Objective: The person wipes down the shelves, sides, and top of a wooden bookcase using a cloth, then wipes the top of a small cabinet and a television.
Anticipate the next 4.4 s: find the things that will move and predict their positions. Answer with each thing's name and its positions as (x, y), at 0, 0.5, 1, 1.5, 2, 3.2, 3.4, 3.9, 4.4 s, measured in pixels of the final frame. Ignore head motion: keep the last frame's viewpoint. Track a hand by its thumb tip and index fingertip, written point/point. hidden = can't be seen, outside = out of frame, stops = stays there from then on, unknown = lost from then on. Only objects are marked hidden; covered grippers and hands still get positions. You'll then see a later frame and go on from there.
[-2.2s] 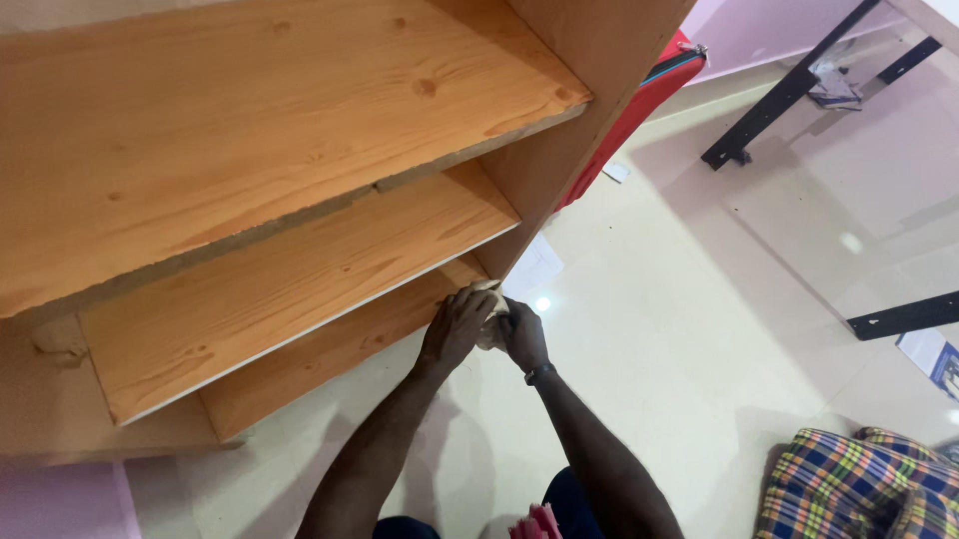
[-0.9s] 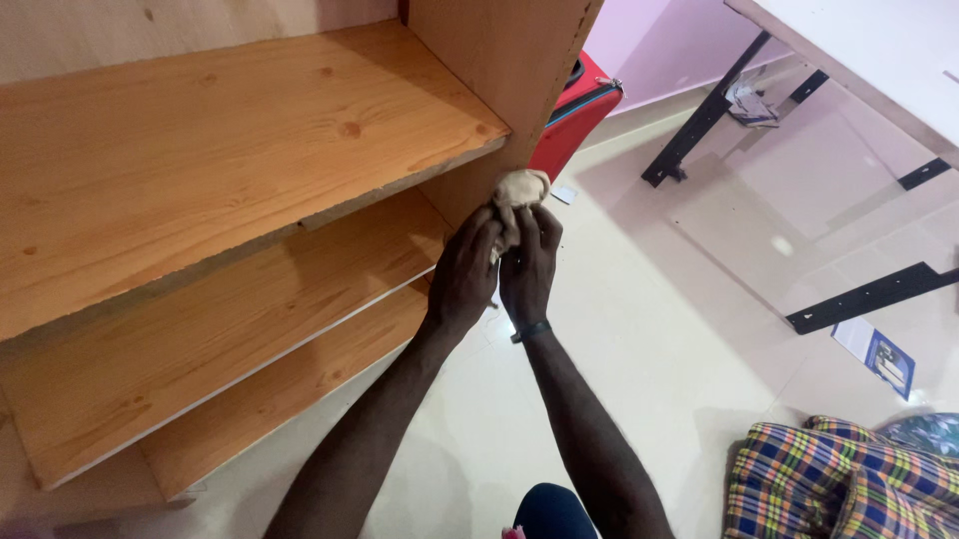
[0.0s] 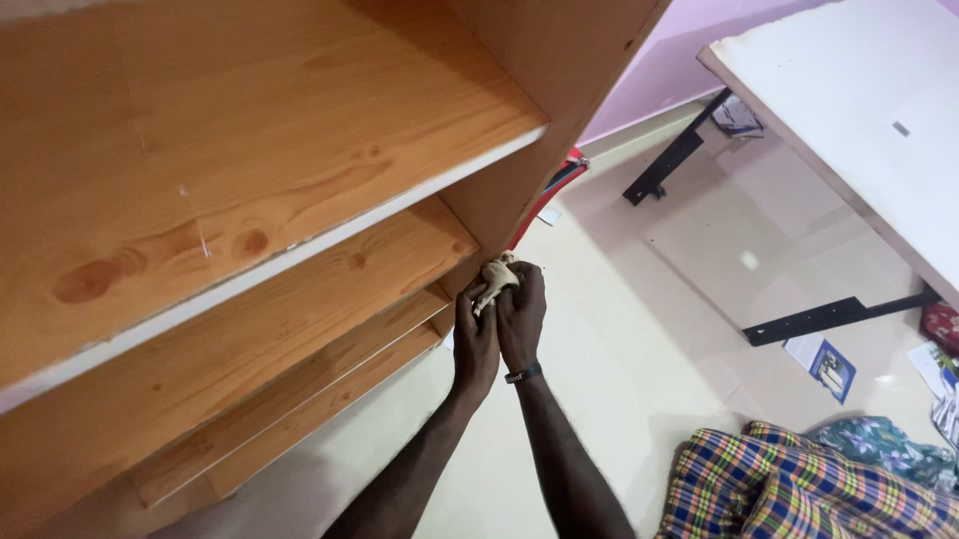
beige cleaning cloth: (496, 279) (634, 47) (638, 53) outside hidden outside outside hidden outside
left hand: (492, 303)/(487, 283) (595, 127)/(585, 69) (590, 122)/(572, 99) (661, 11)/outside unknown
right hand: (510, 286)/(513, 265) (631, 136)/(681, 58) (651, 78)/(675, 8) outside unknown

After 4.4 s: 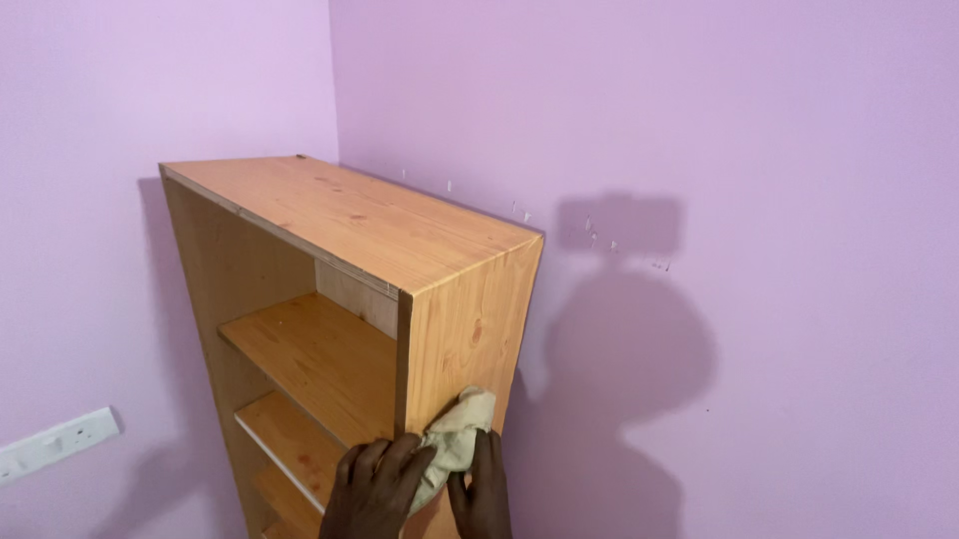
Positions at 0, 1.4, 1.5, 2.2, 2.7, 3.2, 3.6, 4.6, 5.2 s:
beige cleaning cloth: (454, 437) (513, 326) (501, 403) (453, 424) outside (474, 521) outside outside outside
left hand: (419, 474)/(426, 446) (484, 382)/(492, 340) (460, 465)/(471, 422) (413, 492)/(419, 462) outside outside outside outside outside
right hand: (457, 473)/(476, 430) (510, 356)/(513, 325) (501, 428)/(507, 391) (457, 451)/(463, 412) outside (478, 522)/(490, 490) outside outside outside

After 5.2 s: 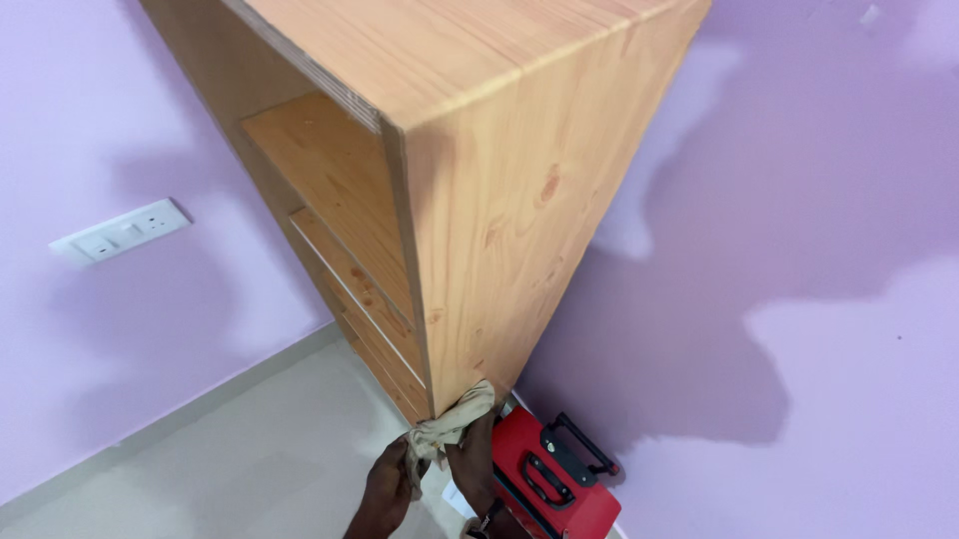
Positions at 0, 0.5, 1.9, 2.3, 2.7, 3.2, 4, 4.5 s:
beige cleaning cloth: (450, 424) (461, 355) (325, 188) (163, 45) (239, 115) (247, 187) (100, 495) (40, 537)
left hand: (400, 438)/(420, 429) (386, 380)/(400, 371) (217, 202)/(236, 183) (102, 53)/(124, 23) (207, 120)/(227, 116) (238, 195)/(257, 196) (136, 482)/(164, 485) (85, 527)/(94, 531)
right hand: (438, 432)/(468, 392) (447, 355)/(483, 309) (311, 201)/(339, 165) (193, 109)/(193, 56) (231, 156)/(234, 123) (210, 210)/(230, 187) (3, 480)/(34, 493) outside

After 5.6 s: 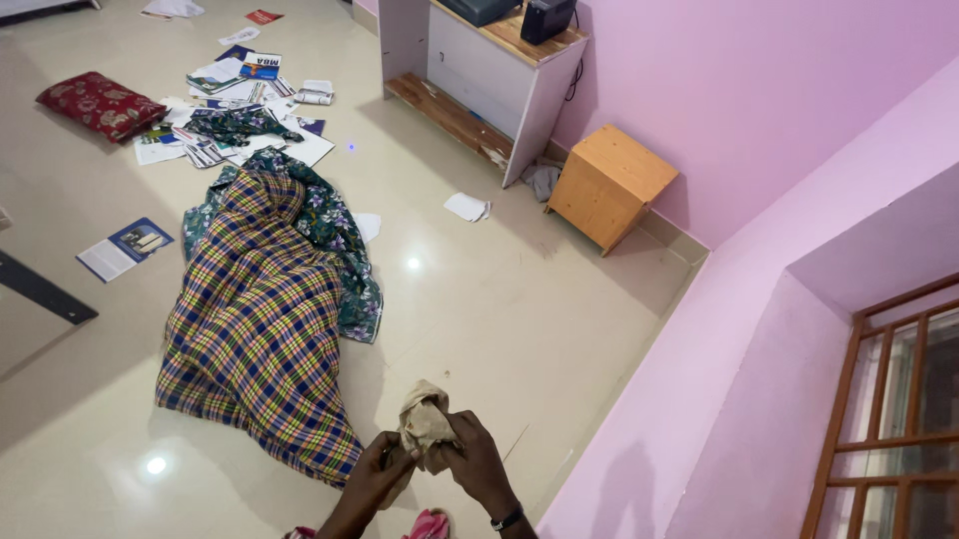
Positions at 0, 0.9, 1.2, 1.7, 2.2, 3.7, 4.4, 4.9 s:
beige cleaning cloth: (427, 422) (507, 266) (499, 238) (501, 165) (534, 123) (650, 104) (634, 129) (616, 137)
left hand: (418, 449)/(413, 444) (496, 276)/(492, 276) (488, 245)/(483, 247) (490, 176)/(486, 180) (521, 129)/(519, 134) (634, 103)/(630, 109) (621, 124)/(623, 118) (605, 137)/(610, 133)
right hand: (445, 445)/(438, 418) (513, 288)/(516, 276) (507, 251)/(507, 239) (514, 172)/(513, 165) (548, 124)/(547, 118) (662, 107)/(664, 102) (631, 141)/(641, 141) (614, 142)/(620, 135)

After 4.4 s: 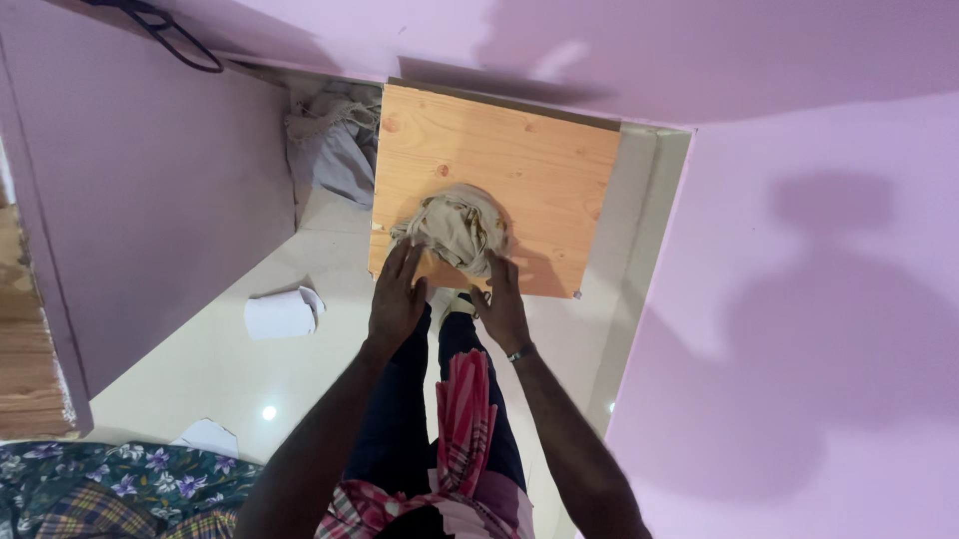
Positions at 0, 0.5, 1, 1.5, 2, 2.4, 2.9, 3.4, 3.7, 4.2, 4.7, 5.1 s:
beige cleaning cloth: (457, 228) (422, 232) (516, 236) (519, 209) (425, 175) (575, 197) (481, 110) (450, 160) (567, 187) (459, 234) (485, 198) (539, 270)
left hand: (422, 281)/(416, 244) (406, 281)/(405, 244) (500, 276)/(514, 240) (502, 239)/(513, 211) (427, 213)/(424, 177) (562, 231)/(581, 200) (470, 148)/(474, 109) (454, 211)/(442, 172) (556, 226)/(566, 189) (454, 269)/(453, 237) (483, 236)/(481, 200) (527, 308)/(534, 271)
right hand: (471, 291)/(490, 252) (429, 261)/(429, 226) (528, 264)/(543, 235) (527, 241)/(546, 211) (449, 202)/(445, 165) (582, 230)/(604, 202) (501, 139)/(514, 98) (475, 176)/(461, 142) (582, 218)/(600, 185) (480, 259)/(487, 229) (504, 223)/(516, 193) (550, 292)/(567, 268)

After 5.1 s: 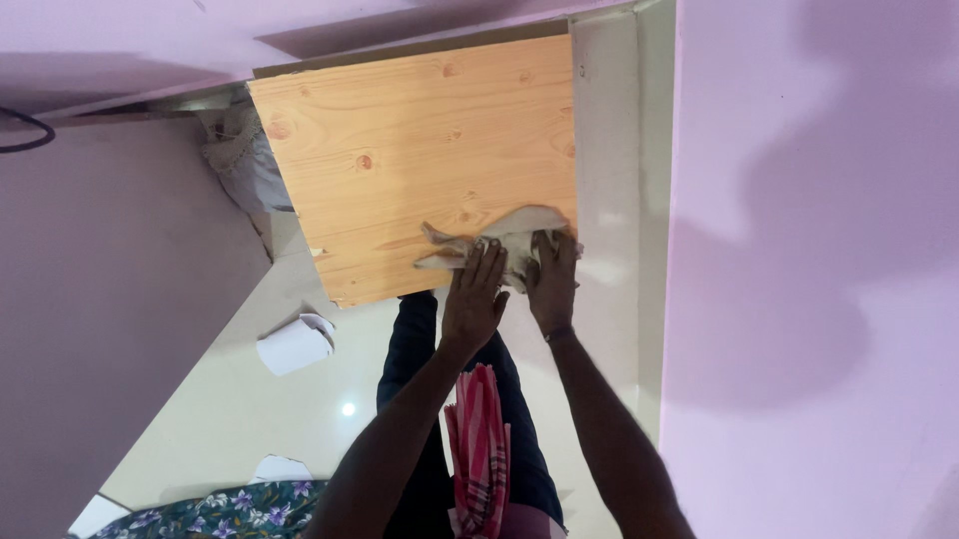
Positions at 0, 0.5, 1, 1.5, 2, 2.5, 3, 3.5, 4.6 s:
beige cleaning cloth: (509, 246) (329, 262) (291, 70) (523, 95) (413, 301) (462, 435) outside outside outside
left hand: (507, 294)/(502, 250) (353, 306)/(339, 278) (334, 121)/(307, 77) (512, 147)/(519, 99) (395, 322)/(404, 305) (423, 493)/(423, 480) outside outside outside
right hand: (531, 265)/(541, 233) (360, 277)/(338, 246) (345, 93)/(322, 44) (557, 126)/(569, 83) (434, 306)/(433, 283) (486, 406)/(468, 378) (485, 534)/(454, 512) outside outside

